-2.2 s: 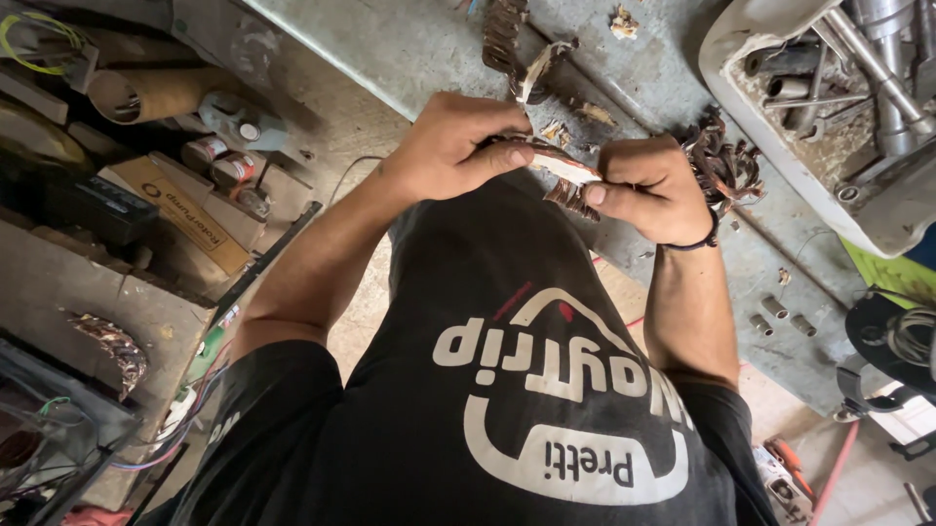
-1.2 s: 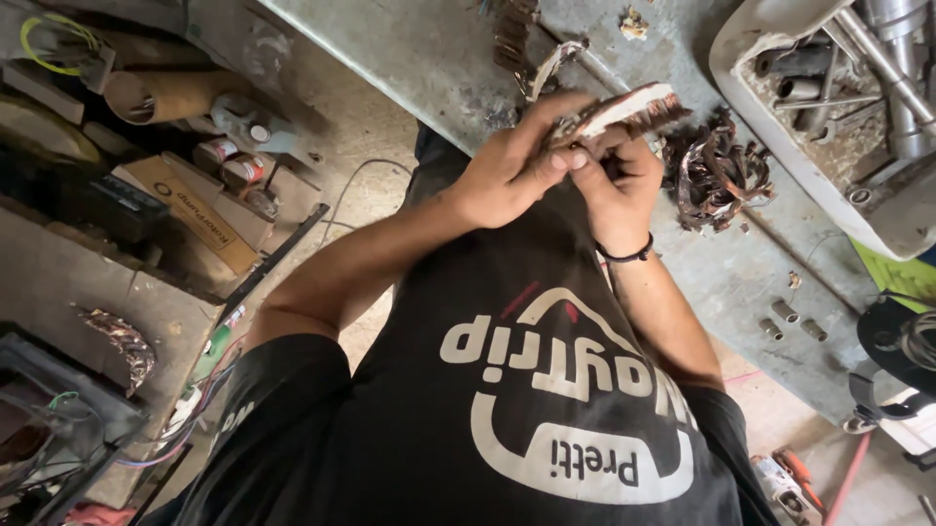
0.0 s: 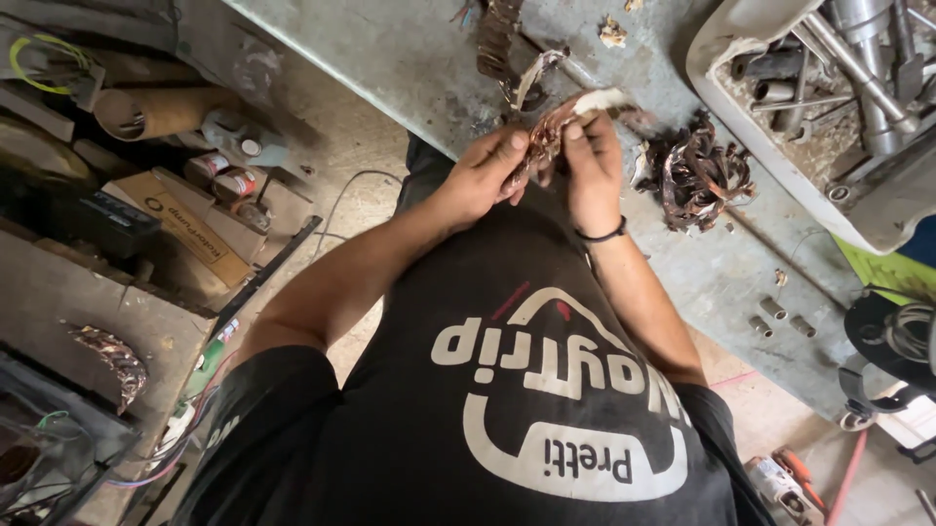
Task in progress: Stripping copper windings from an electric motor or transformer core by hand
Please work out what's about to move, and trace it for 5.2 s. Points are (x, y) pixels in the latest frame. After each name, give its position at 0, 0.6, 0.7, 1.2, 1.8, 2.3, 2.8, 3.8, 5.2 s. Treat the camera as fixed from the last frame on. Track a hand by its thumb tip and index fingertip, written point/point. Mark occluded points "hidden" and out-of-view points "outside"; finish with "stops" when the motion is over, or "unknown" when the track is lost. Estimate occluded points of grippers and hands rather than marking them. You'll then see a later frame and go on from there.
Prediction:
curved copper winding with white paper strip: (573, 120) (573, 138) (575, 143) (546, 90) (584, 112) (604, 127) (594, 149) (563, 178) (695, 193)
left hand: (518, 134)/(533, 163) (524, 139)/(533, 175) (527, 141)/(533, 178) (480, 93)/(499, 123) (522, 124)/(523, 157) (559, 142)/(554, 170) (536, 155)/(534, 182) (550, 160)/(571, 138) (525, 133)/(502, 129)
right hand: (578, 130)/(566, 133) (572, 148)/(565, 168) (568, 152)/(561, 166) (579, 158)/(575, 159) (582, 142)/(585, 134) (571, 146)/(570, 159) (651, 63)/(631, 77) (589, 197)/(599, 174) (681, 192)/(675, 188)

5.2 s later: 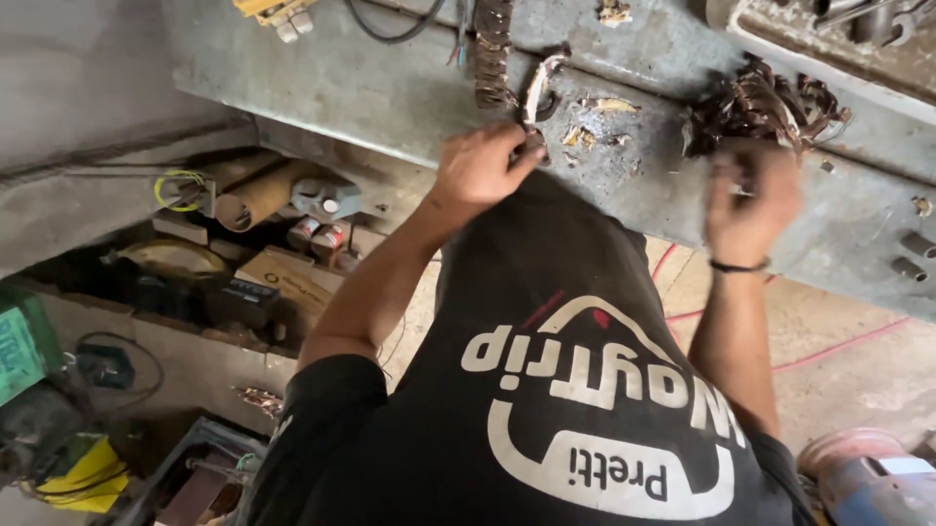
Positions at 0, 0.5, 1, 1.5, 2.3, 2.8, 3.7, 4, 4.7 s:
thin dark copper winding with white ties: (538, 88) (528, 103) (556, 175) (588, 200) (584, 199) (580, 194) (578, 206) (578, 236) (567, 197)
left hand: (543, 147)/(522, 148) (537, 155)/(509, 134) (530, 178)/(523, 171) (573, 206)/(571, 184) (559, 203)/(564, 187) (555, 186)/(555, 198) (539, 195)/(566, 204) (568, 236)/(564, 229) (556, 222)/(550, 209)
right hand: (728, 161)/(721, 158) (561, 128)/(567, 93) (576, 186)/(600, 170) (589, 222)/(590, 206) (578, 209)/(602, 227) (575, 204)/(601, 204) (591, 224)/(603, 218) (603, 250)/(624, 245) (591, 219)/(606, 204)

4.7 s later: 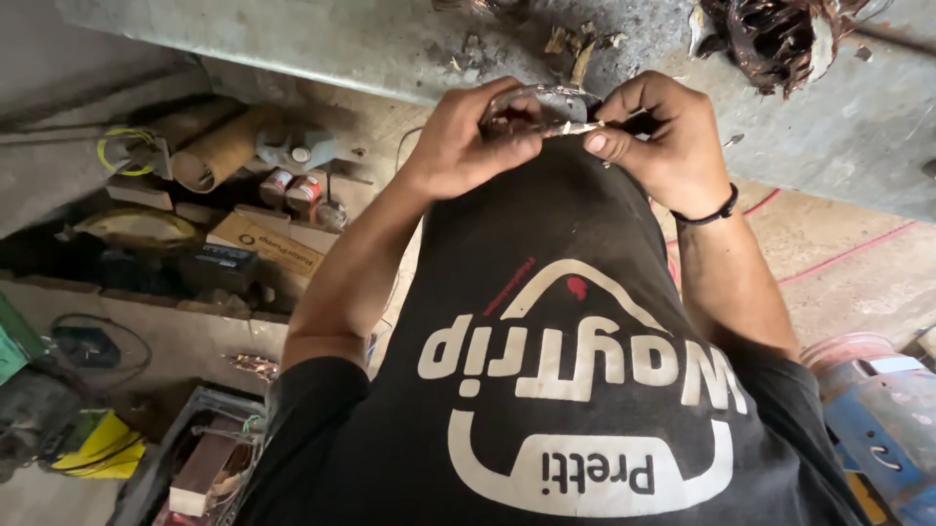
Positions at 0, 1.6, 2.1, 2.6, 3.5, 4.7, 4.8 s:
thin dark copper winding with white ties: (553, 113) (616, 134) (798, 26) hidden hidden hidden hidden
large ribbed copper winding with insulation: outside outside outside outside (574, 11) (532, 69) (530, 76)
left hand: (540, 146)/(532, 130) (608, 161)/(625, 106) outside outside (568, 34)/outside (536, 71)/(514, 94) (532, 77)/(508, 101)
right hand: (584, 139)/(602, 119) (618, 154)/(639, 127) (768, 54)/outside (729, 69)/(723, 67) (602, 44)/(651, 23) (584, 93)/(595, 78) (572, 114)/(583, 101)

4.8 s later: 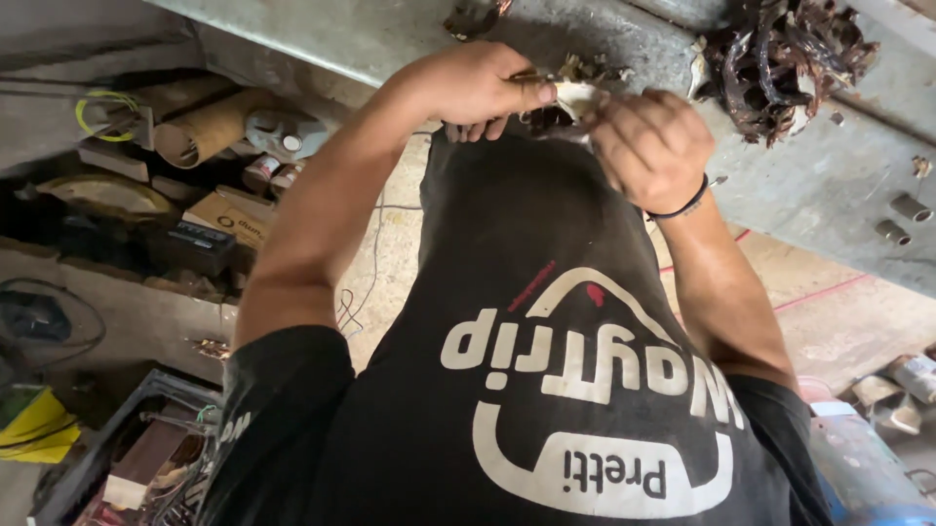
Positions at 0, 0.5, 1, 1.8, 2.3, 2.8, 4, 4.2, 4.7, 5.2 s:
large ribbed copper winding with insulation: (553, 94) (389, 10) (455, 7) outside outside outside outside outside (600, 27) (713, 86)
small dark bundle of copper strands: (559, 126) (587, 197) (623, 168) (562, 192) (575, 157) (612, 146) (638, 130) (685, 96) (756, 79) hidden
left hand: (552, 96)/(524, 115) (531, 21)/(503, 12) (575, 10)/outside (640, 135)/(648, 132) outside/(509, 40) (590, 36)/(593, 15) (633, 61)/(641, 51) (639, 82)/(658, 33) (551, 83)/(560, 11) (593, 126)/(608, 94)
right hand: (585, 134)/(596, 124) (623, 197)/(633, 204) (655, 156)/(659, 179) (598, 190)/(601, 198) (613, 178)/(619, 176) (628, 154)/(653, 137) (646, 107)/(618, 134) (692, 106)/(678, 110) (781, 90)/(803, 57) (681, 108)/(691, 60)

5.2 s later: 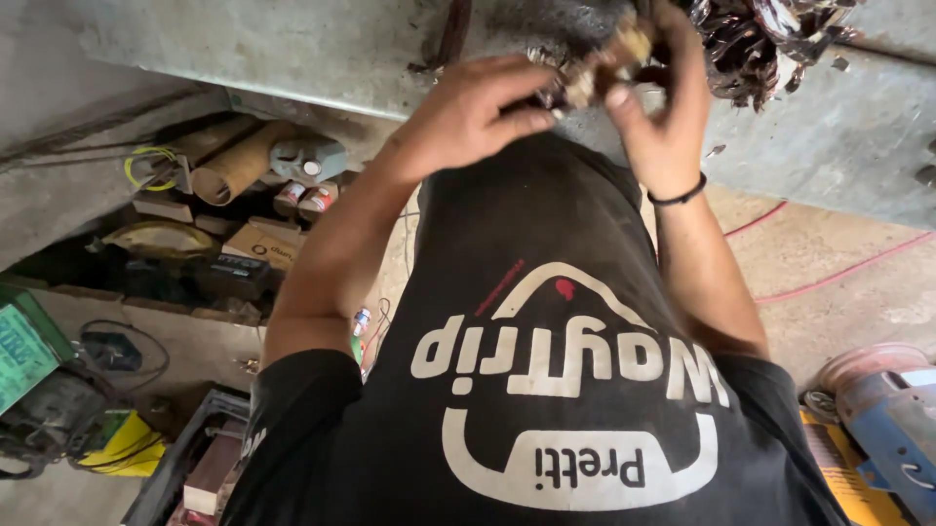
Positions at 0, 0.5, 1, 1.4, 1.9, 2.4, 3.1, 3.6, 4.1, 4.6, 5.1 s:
large ribbed copper winding with insulation: (592, 73) (572, 102) (547, 72) (534, 57) (523, 52) (545, 43) (541, 73) (531, 80) (518, 76) (497, 79) (504, 79)
left hand: (551, 116)/(562, 81) (547, 140)/(544, 61) (520, 95)/(542, 66) (508, 71)/(528, 63) (503, 88)/(519, 65) (516, 86)/(514, 42) (523, 89)/(519, 41) (523, 105)/(519, 54) (523, 99)/(514, 40) (541, 94)/(532, 34) (543, 99)/(533, 46)
right hand: (626, 86)/(639, 33) (685, 34)/(650, 88) (603, 88)/(638, 61) (592, 74)/(626, 29) (590, 74)/(637, 5) (622, 49)/(664, 46) (601, 79)/(651, 108) (598, 105)/(637, 66) (593, 89)/(627, 79) (583, 68)/(606, 51) (572, 96)/(646, 63)

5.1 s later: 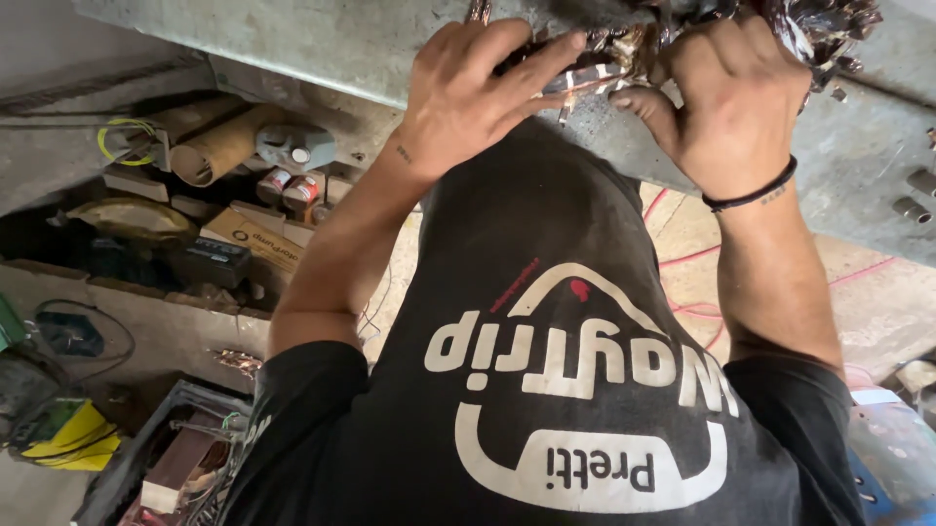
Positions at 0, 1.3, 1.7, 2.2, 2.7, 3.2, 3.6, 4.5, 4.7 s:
large ribbed copper winding with insulation: (597, 61) outside outside outside outside outside outside outside (579, 4)
left hand: (575, 98)/(578, 42) (503, 9)/outside (520, 27)/outside outside (514, 22)/outside (569, 39)/outside (527, 33)/(559, 21) (551, 63)/(578, 48) (560, 68)/(557, 15)
right hand: (606, 97)/(680, 72) outside outside/(666, 10) (610, 19)/(634, 15) outside outside/(648, 18) outside/(635, 9) (624, 4)/(660, 49) (595, 39)/(625, 27)

